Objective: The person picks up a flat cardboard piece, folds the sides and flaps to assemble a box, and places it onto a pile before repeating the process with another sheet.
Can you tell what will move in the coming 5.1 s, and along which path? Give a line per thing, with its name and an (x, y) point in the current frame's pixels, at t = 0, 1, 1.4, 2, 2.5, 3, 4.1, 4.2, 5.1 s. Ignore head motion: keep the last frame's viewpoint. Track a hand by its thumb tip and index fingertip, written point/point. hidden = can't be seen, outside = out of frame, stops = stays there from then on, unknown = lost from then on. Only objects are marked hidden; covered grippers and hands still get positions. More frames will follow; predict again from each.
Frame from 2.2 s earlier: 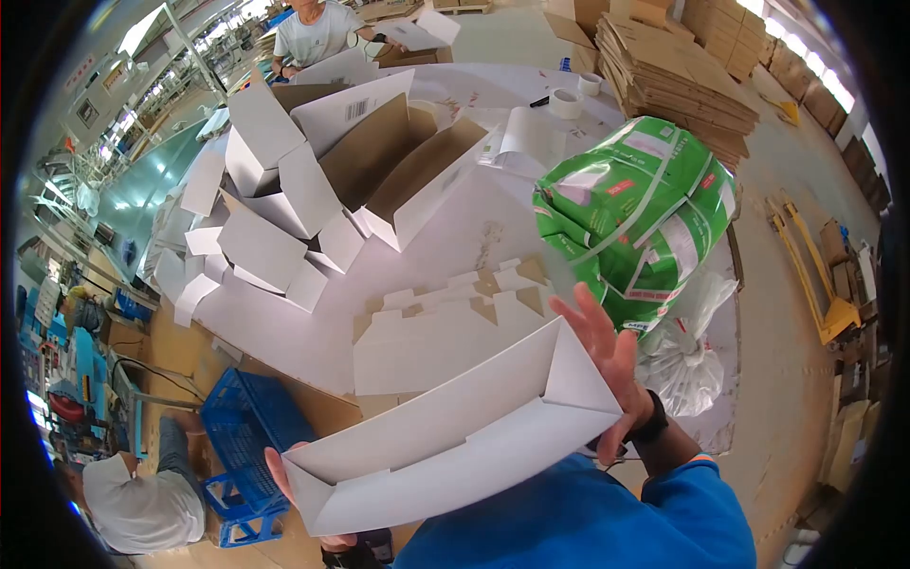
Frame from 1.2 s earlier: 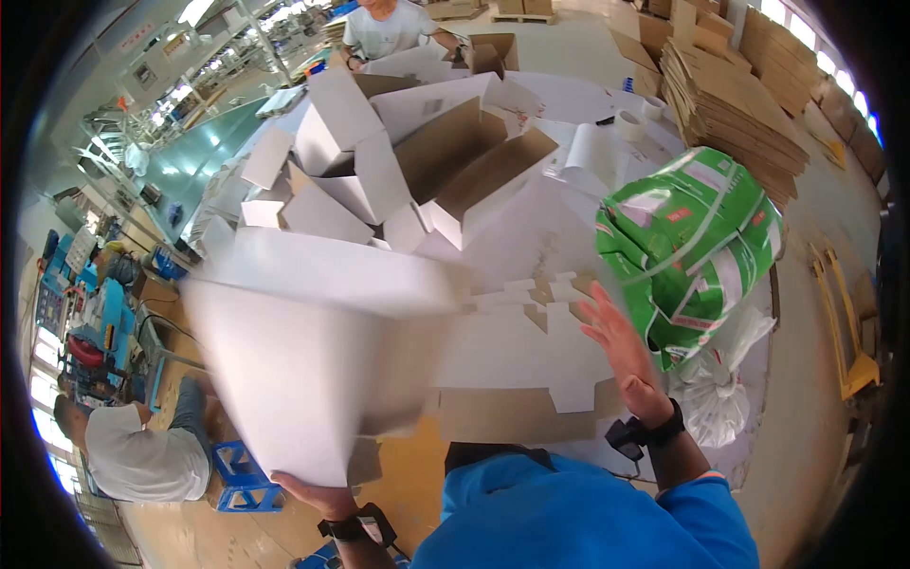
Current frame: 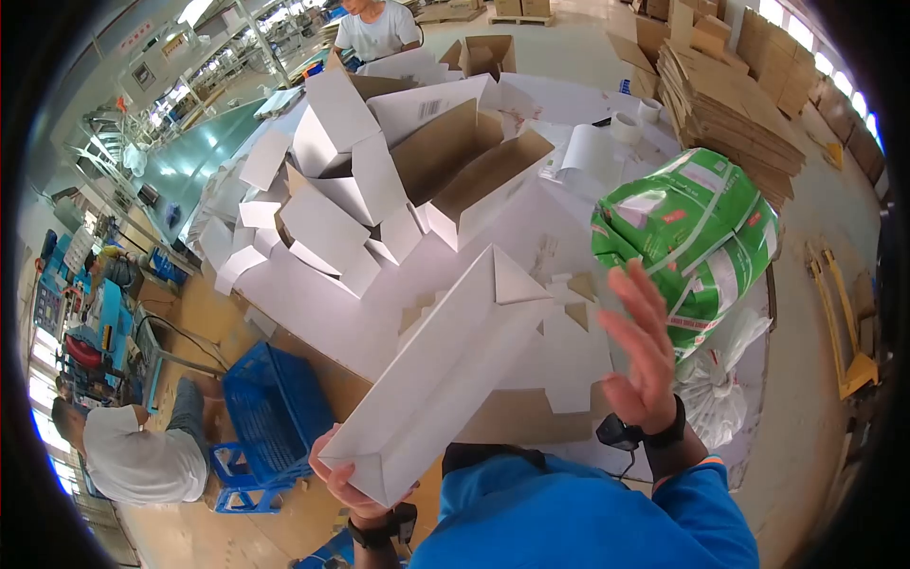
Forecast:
white cardboard box: (434, 377) (401, 363) (261, 396) (234, 379) (197, 263) (240, 117) (279, 133) stops
white cardboard box: (526, 373) (526, 373) (526, 373) (526, 373) (526, 373) (526, 373) (526, 373) (526, 373) (481, 308)
left hand: (421, 488)/(346, 460) (335, 497)/(289, 450) (311, 459)/(329, 435) (261, 461)/(273, 431) (196, 360)/(227, 331) (214, 193)/(249, 179) (324, 323)/(327, 319) (356, 344)/(359, 336) (390, 330)/(405, 328)
right hand: (603, 378)/(601, 313) (609, 321)/(578, 266) (529, 418)/(510, 393) (542, 441)/(532, 418) (575, 440)/(572, 416) (522, 429)/(531, 408) (614, 324)/(596, 315) (603, 322)/(588, 315) (569, 338)/(574, 315)

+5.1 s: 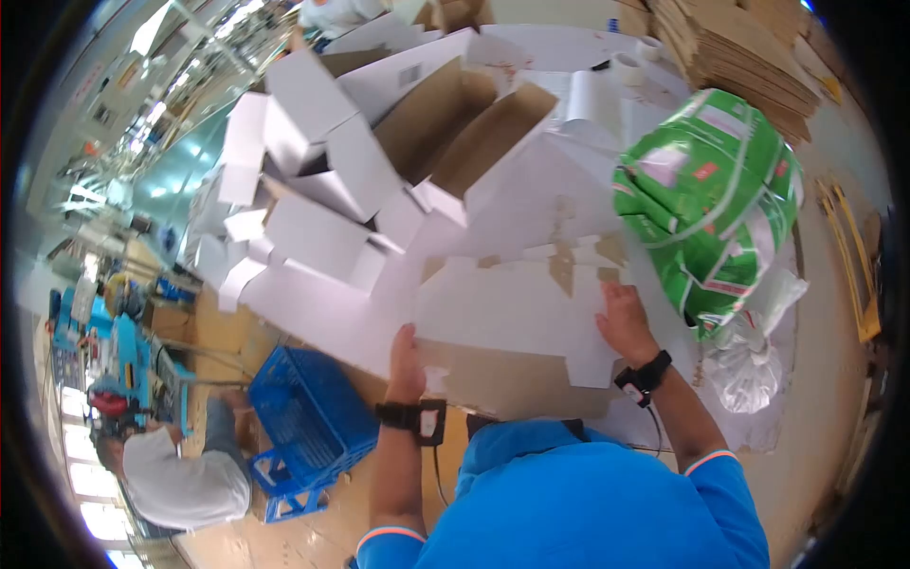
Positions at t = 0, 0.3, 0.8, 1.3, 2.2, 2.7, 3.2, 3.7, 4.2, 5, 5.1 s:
white cardboard box: (512, 327) (506, 323) (504, 359) (522, 352) (508, 358) (499, 366) (521, 358) (532, 377) (542, 387) (547, 411) (546, 410)
left hand: (407, 329)/(422, 322) (409, 325)/(427, 317) (386, 355)/(393, 314) (414, 376)/(438, 356) (386, 350)/(399, 345) (387, 354)/(390, 346) (425, 395)/(397, 341) (447, 421)/(425, 349) (471, 447)/(446, 362) (459, 458)/(442, 377) (459, 459)/(446, 378)
right hand: (602, 313)/(605, 287) (594, 302)/(603, 281) (631, 323)/(634, 319) (674, 280)/(661, 266) (603, 398)/(618, 275) (590, 415)/(610, 279) (613, 360)/(612, 290) (691, 359)/(661, 284) (632, 335)/(604, 299) (625, 368)/(631, 380) (610, 377)/(626, 380)

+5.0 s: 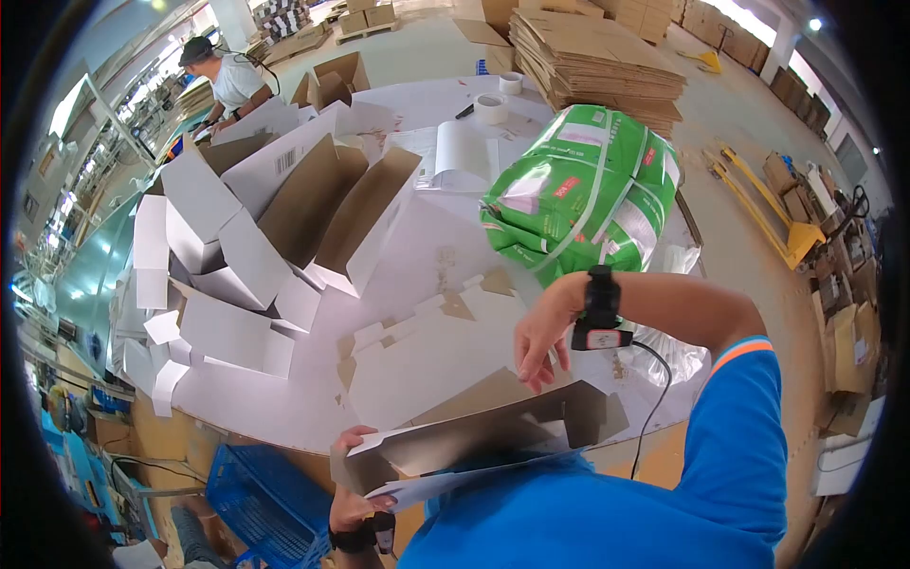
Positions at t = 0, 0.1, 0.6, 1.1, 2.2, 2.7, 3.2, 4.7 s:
white cardboard box: (476, 444) (476, 442) (473, 444) (467, 438) (448, 423) (438, 431) stops
left hand: (399, 503)/(362, 435) (399, 503)/(365, 435) (402, 494)/(372, 424) (405, 487)/(393, 440) (384, 482)/(371, 451) (372, 467)/(377, 461) (379, 458)/(361, 437) (415, 495)/(399, 460)
right hand: (522, 384)/(537, 394) (511, 397)/(532, 395) (498, 441)/(456, 424) (497, 431)/(458, 415) (510, 375)/(503, 362) (510, 408)/(512, 396) (502, 409)/(483, 399) (512, 453)/(481, 424)

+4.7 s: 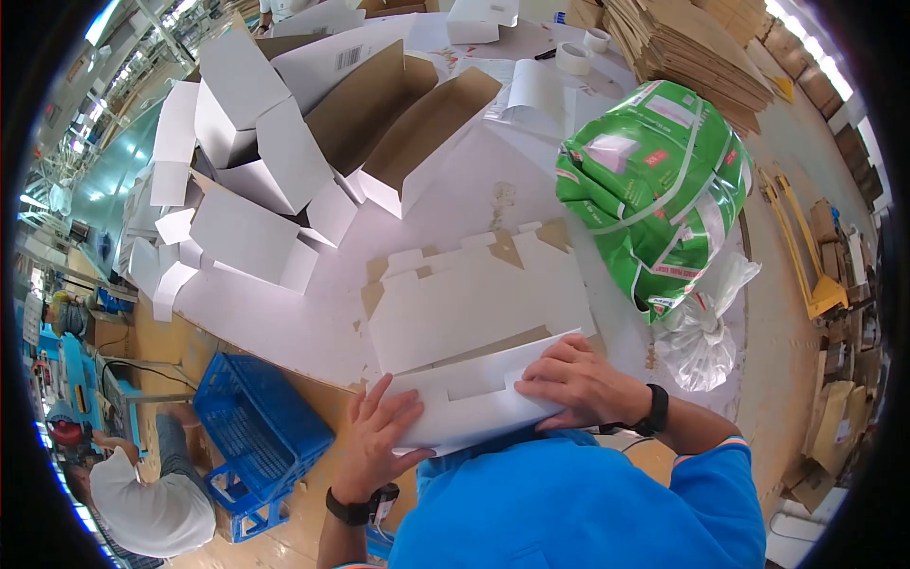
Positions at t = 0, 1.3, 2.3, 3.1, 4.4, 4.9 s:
white cardboard box: (476, 395) (477, 386) (473, 316) (476, 196) (492, 155) (492, 155)
left hand: (429, 454)/(421, 412) (400, 453)/(358, 366) (354, 373)/(399, 356) (443, 281)/(452, 261) (380, 333)/(375, 322) (412, 363)/(386, 348)
right hand: (548, 429)/(526, 391) (606, 376)/(573, 301) (521, 458)/(490, 388) (485, 289)/(515, 212) (493, 279)/(502, 226) (563, 334)/(574, 296)

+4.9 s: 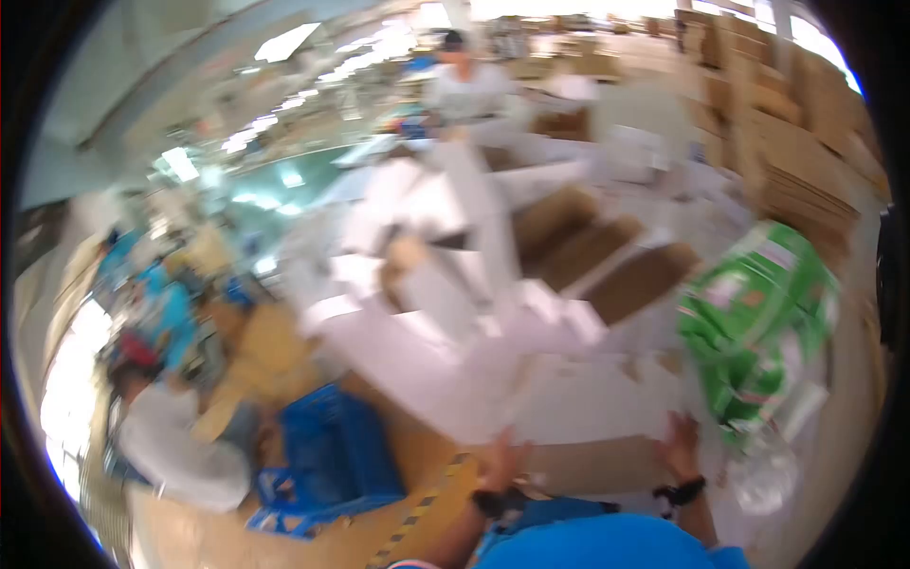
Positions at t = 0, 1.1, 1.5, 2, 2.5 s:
flat white cardboard box blank: (590, 420) (599, 529) (612, 539) (571, 523) (531, 519)
left hand: (527, 443)/(509, 426) outside outside outside/(488, 555) (458, 544)/(460, 527)
right hand: (655, 447)/(673, 415) (656, 462)/(660, 426) (652, 445)/(655, 411) (671, 434)/(675, 417) (684, 435)/(683, 424)

